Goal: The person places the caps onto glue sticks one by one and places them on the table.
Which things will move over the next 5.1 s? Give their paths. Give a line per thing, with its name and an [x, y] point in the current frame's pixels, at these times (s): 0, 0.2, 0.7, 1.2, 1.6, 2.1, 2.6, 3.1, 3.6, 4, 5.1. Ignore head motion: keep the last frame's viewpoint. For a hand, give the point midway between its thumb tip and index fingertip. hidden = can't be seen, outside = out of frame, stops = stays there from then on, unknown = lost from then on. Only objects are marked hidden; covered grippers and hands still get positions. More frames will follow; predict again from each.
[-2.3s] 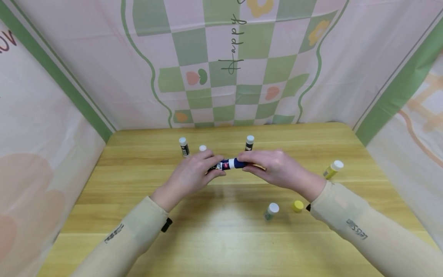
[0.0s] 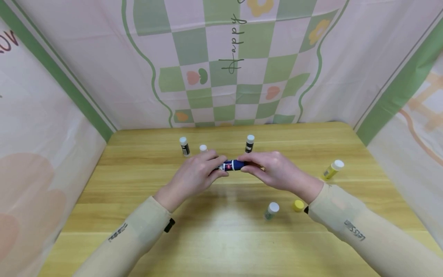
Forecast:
dark blue glue stick: [226, 166] [226, 166] [226, 166] [227, 167] [227, 167] [227, 167] [227, 166] [227, 166] [228, 168] [229, 169] [236, 179]
left hand: [237, 169] [237, 169] [238, 169] [238, 169] [239, 169] [239, 170] [240, 169] [242, 169] [243, 169] [246, 170] [251, 182]
right hand: [248, 166] [248, 166] [248, 166] [248, 167] [248, 167] [248, 167] [248, 166] [248, 164] [247, 163] [246, 164] [247, 175]

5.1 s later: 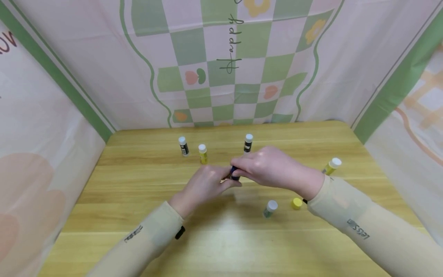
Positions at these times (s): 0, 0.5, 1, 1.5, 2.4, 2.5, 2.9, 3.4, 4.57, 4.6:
dark blue glue stick: [234, 177] [236, 184] [239, 193] [244, 202] [248, 212] stops
dark blue cap: [235, 170] [236, 179] [239, 186] [245, 195] hidden hidden hidden hidden [254, 204] [254, 204]
left hand: [249, 180] [248, 188] [240, 183] [225, 175] [197, 150] [195, 148] [190, 144] stops
right hand: [245, 173] [247, 181] [250, 189] [254, 198] [258, 207] [259, 208] [259, 208] [259, 208] [256, 191] [256, 191]

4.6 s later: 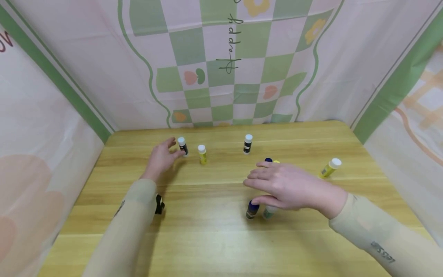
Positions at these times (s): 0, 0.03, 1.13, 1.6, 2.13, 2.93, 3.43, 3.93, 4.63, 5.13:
dark blue glue stick: [183, 147] [183, 147] [183, 147] [183, 148] [171, 149] [160, 149] [163, 152] [167, 154] [176, 156] [183, 156]
left hand: [188, 144] [189, 144] [193, 145] [193, 146] [182, 146] [172, 148] [174, 152] [180, 154] [190, 155] [198, 155]
right hand: [256, 192] [256, 192] [267, 171] [270, 166] [271, 162] [275, 160] [282, 165] [290, 174] [295, 183] [298, 184]

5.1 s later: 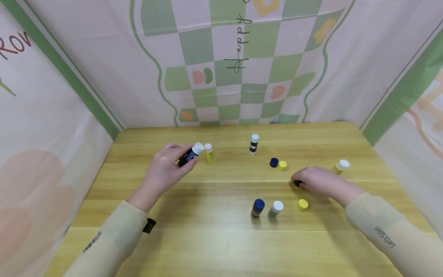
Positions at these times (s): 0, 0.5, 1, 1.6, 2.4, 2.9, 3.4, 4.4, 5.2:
dark blue glue stick: [191, 155] [199, 158] [202, 161] [207, 163] [211, 166] [214, 167] [217, 168] [223, 167] [227, 168]
dark blue cap: [298, 182] [293, 178] [287, 171] [280, 164] [272, 162] [267, 161] [263, 161] [255, 159] [247, 164]
left hand: [205, 154] [214, 158] [216, 161] [220, 165] [225, 166] [227, 168] [229, 168] [237, 168] [241, 169]
right hand: [304, 185] [301, 180] [295, 173] [289, 165] [281, 162] [275, 162] [272, 162] [265, 162] [257, 168]

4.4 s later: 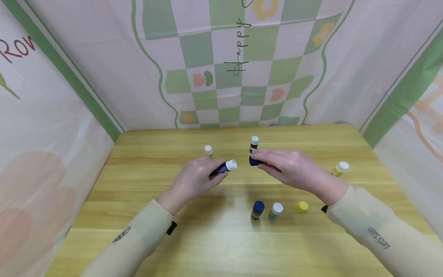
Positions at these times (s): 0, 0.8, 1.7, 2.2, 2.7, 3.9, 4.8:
dark blue glue stick: [223, 168] [227, 169] [228, 174] [230, 174] stops
dark blue cap: [254, 161] [247, 165] [243, 169] [244, 171] [244, 172] [242, 174] [242, 175]
left hand: [236, 170] [240, 171] [242, 176] [244, 175] stops
right hand: [264, 163] [257, 169] [253, 173] [256, 173] [256, 174] [254, 176] [251, 177]

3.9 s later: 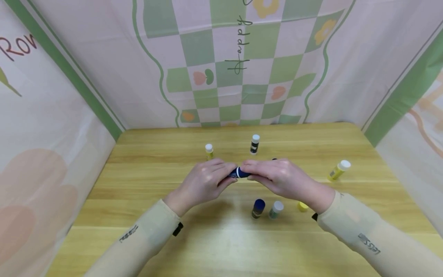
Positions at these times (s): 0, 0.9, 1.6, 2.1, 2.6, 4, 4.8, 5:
dark blue glue stick: [232, 174] [233, 174] [233, 177] [234, 179] [235, 181] [240, 202] [240, 211] [239, 213]
dark blue cap: [243, 172] [243, 174] [244, 176] [242, 177] [241, 177] [241, 193] [241, 204] [241, 205]
left hand: [247, 174] [247, 175] [250, 176] [251, 178] [255, 180] [252, 198] [252, 209] [252, 210]
right hand: [255, 174] [252, 175] [254, 177] [251, 176] [248, 175] [277, 159] [288, 163] [288, 164]

